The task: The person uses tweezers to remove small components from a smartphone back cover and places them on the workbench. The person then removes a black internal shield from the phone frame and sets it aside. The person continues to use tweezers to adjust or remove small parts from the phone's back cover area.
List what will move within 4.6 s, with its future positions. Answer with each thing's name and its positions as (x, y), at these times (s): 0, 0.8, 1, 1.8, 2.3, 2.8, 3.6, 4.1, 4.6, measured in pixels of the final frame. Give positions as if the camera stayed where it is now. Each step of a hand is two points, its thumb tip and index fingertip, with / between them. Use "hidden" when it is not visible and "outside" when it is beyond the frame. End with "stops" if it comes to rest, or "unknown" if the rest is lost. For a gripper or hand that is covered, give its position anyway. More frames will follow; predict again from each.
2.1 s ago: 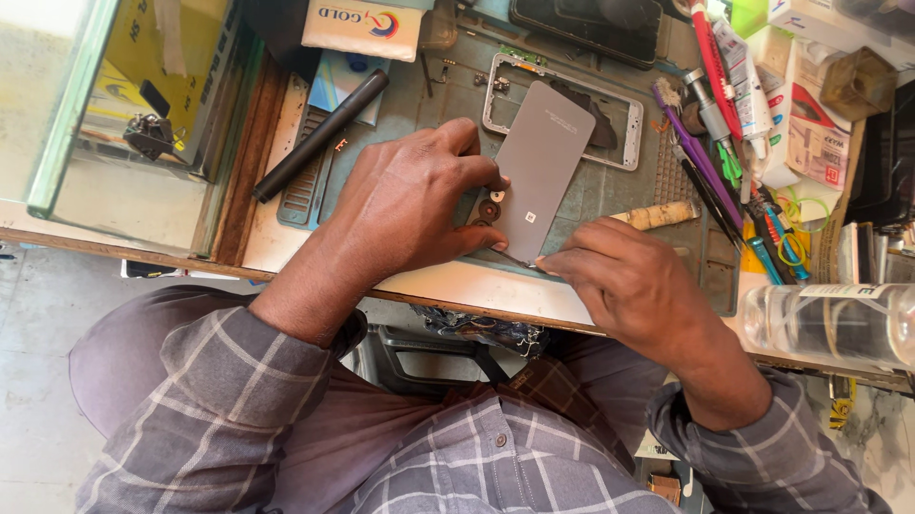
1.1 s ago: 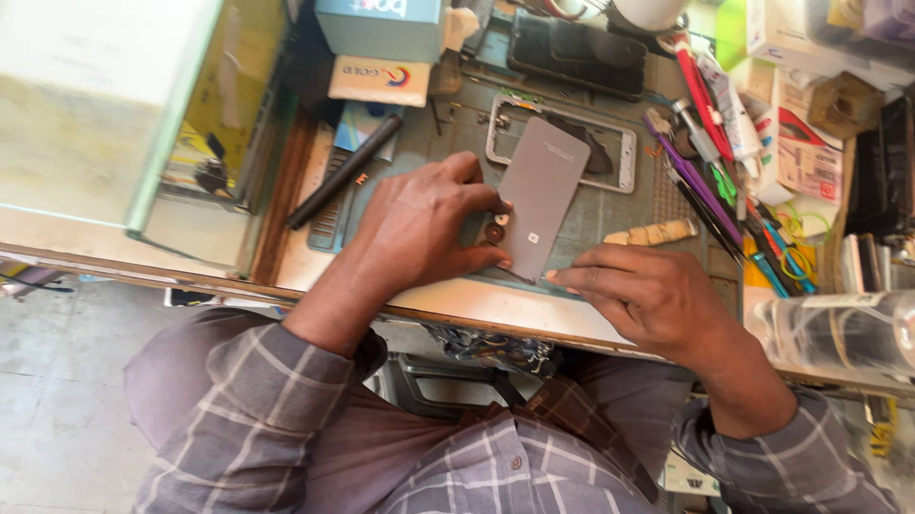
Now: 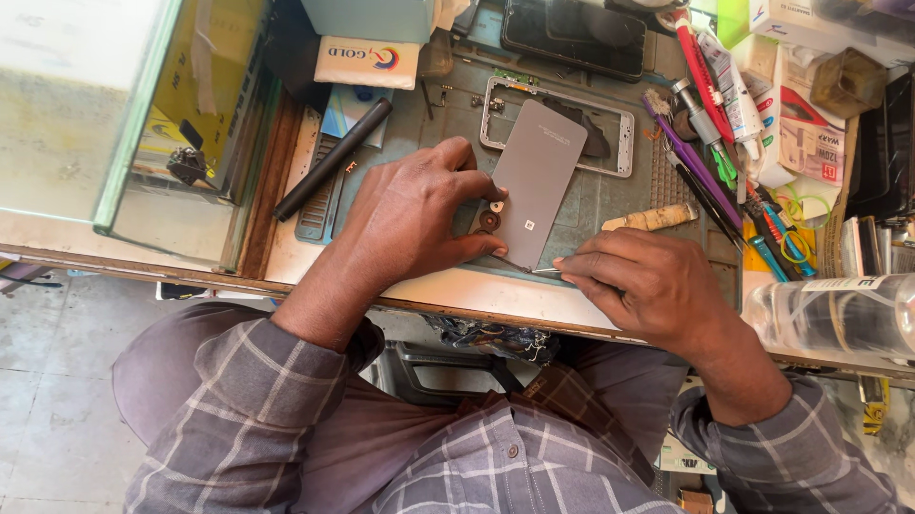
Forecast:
metal tweezers: (558, 270) (546, 269) (543, 266) (541, 264) (555, 264) (575, 252) (547, 256) stops
right hand: (577, 283)/(564, 265) (570, 284)/(551, 265) (568, 282)/(547, 264) (558, 279)/(545, 259) (559, 273)/(560, 257) (583, 265)/(581, 246) (567, 262)/(548, 251) (561, 269)/(549, 254) (562, 267)/(543, 257)

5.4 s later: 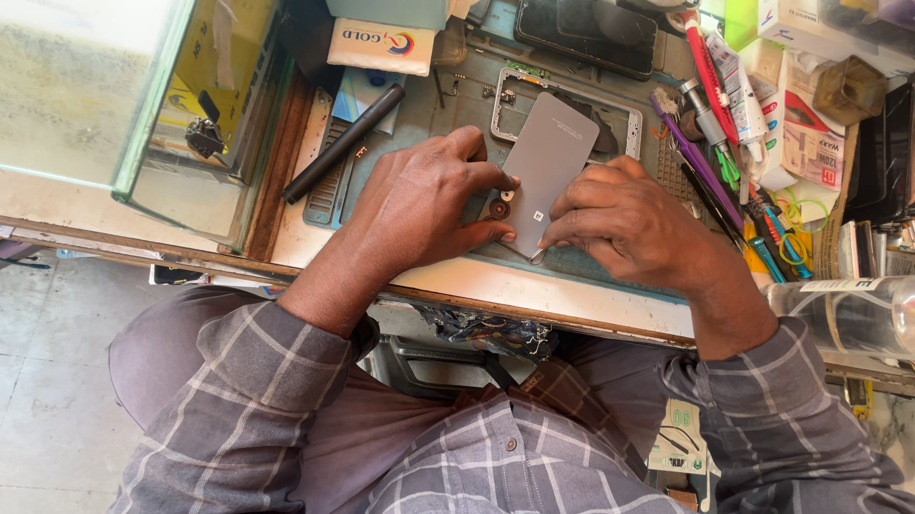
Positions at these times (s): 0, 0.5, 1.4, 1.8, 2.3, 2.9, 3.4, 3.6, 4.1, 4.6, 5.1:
right hand: (572, 247)/(547, 240) (560, 262)/(548, 237) (556, 264)/(545, 243) (562, 252)/(545, 241) (555, 254)/(536, 244) (554, 261)/(538, 247) (551, 255)/(535, 244) (547, 254)/(529, 247) (549, 263)/(534, 246) (542, 258)/(525, 245) (537, 258)/(522, 249)

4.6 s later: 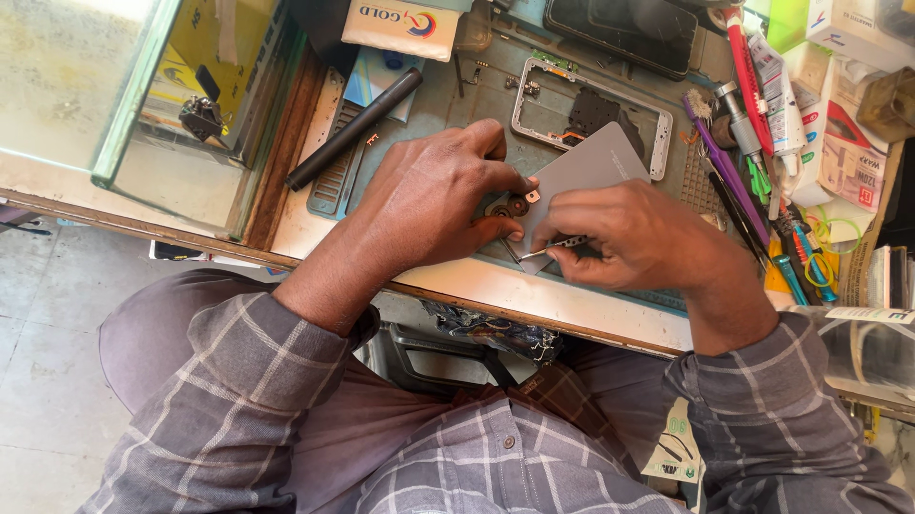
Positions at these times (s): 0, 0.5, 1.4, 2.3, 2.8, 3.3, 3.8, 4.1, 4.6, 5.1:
metal tweezers: (565, 243) (552, 248) (572, 231) (564, 229) (569, 234) (556, 237) (558, 237) (558, 236) (551, 235) (544, 241)
right hand: (559, 259)/(543, 244) (554, 258)/(539, 248) (587, 243)/(579, 225) (577, 239)/(565, 223) (568, 257)/(561, 230) (565, 246)/(559, 233) (558, 253)/(556, 228) (567, 251)/(558, 235) (553, 245)/(553, 227) (558, 239)/(537, 223)

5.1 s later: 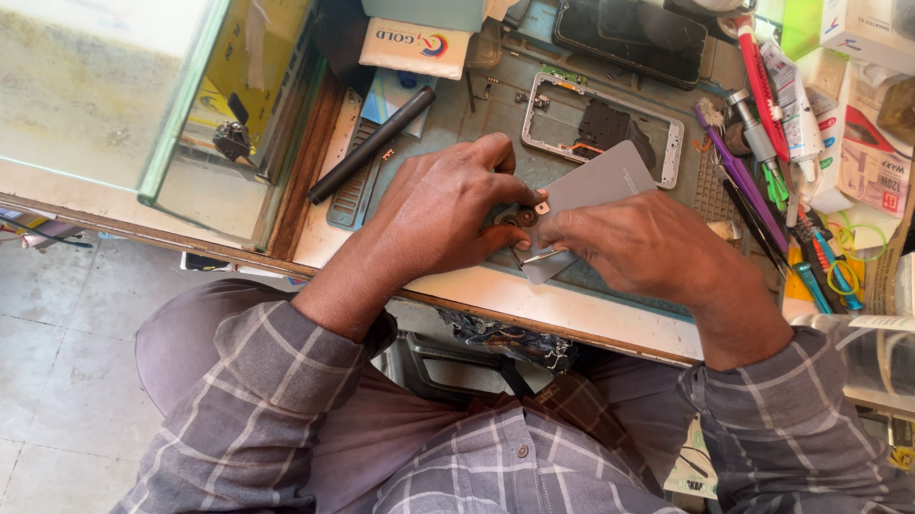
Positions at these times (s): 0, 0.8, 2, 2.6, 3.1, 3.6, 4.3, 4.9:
metal tweezers: (555, 251) (554, 251) (572, 246) (553, 247) (552, 244) (550, 241) (604, 206) (596, 204)
left hand: (525, 246)/(535, 203) (520, 238)/(527, 204) (530, 241)/(543, 198) (529, 237)/(543, 199) (525, 240)/(541, 202) (522, 241)/(541, 201) (524, 244)/(540, 204) (548, 220)/(541, 194)
right hand: (568, 248)/(547, 234) (568, 258)/(562, 246) (582, 256)/(565, 245) (564, 253)/(550, 240) (562, 257)/(546, 243) (562, 252)/(553, 239) (604, 216)/(599, 211) (572, 219)/(577, 197)

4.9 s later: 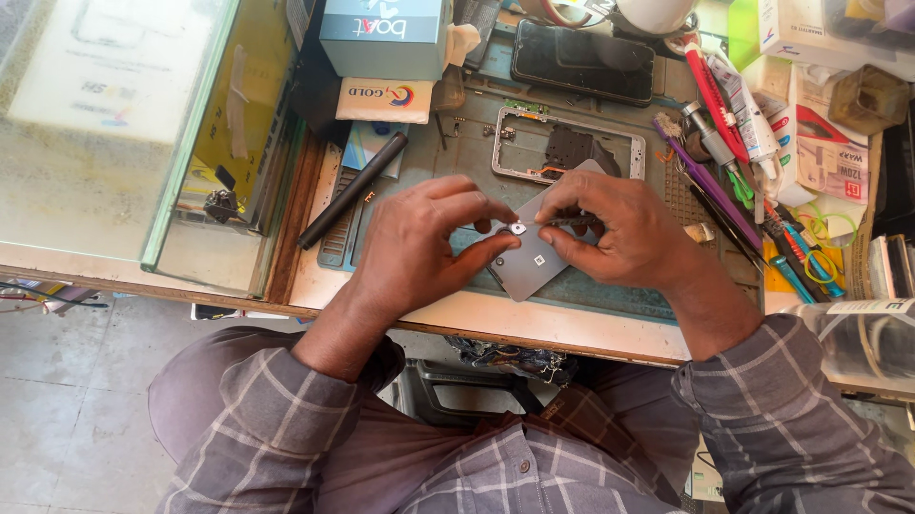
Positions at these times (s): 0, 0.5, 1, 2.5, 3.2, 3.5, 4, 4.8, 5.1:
gray phone back cover: (550, 227) (550, 227) (550, 227) (550, 227) (550, 227) (550, 227) (550, 221) (541, 202) (538, 198)
metal tweezers: (563, 221) (552, 232) (606, 182) (576, 201) (580, 202) (573, 239) (615, 195) (654, 185) (625, 275)
left hand: (515, 244)/(505, 220) (496, 252)/(487, 244) (490, 257)/(502, 253) (476, 406)/(450, 369) (494, 372)/(504, 355) (488, 248)/(511, 211) (494, 275)/(507, 242) (485, 246)/(497, 224) (487, 253)/(499, 210)
right hand: (544, 238)/(544, 217) (547, 248)/(548, 230) (588, 197)/(596, 176) (558, 217)/(564, 197) (561, 215)/(566, 198) (575, 256)/(558, 237) (617, 183)/(605, 168) (589, 226)/(581, 210) (568, 287)/(573, 269)

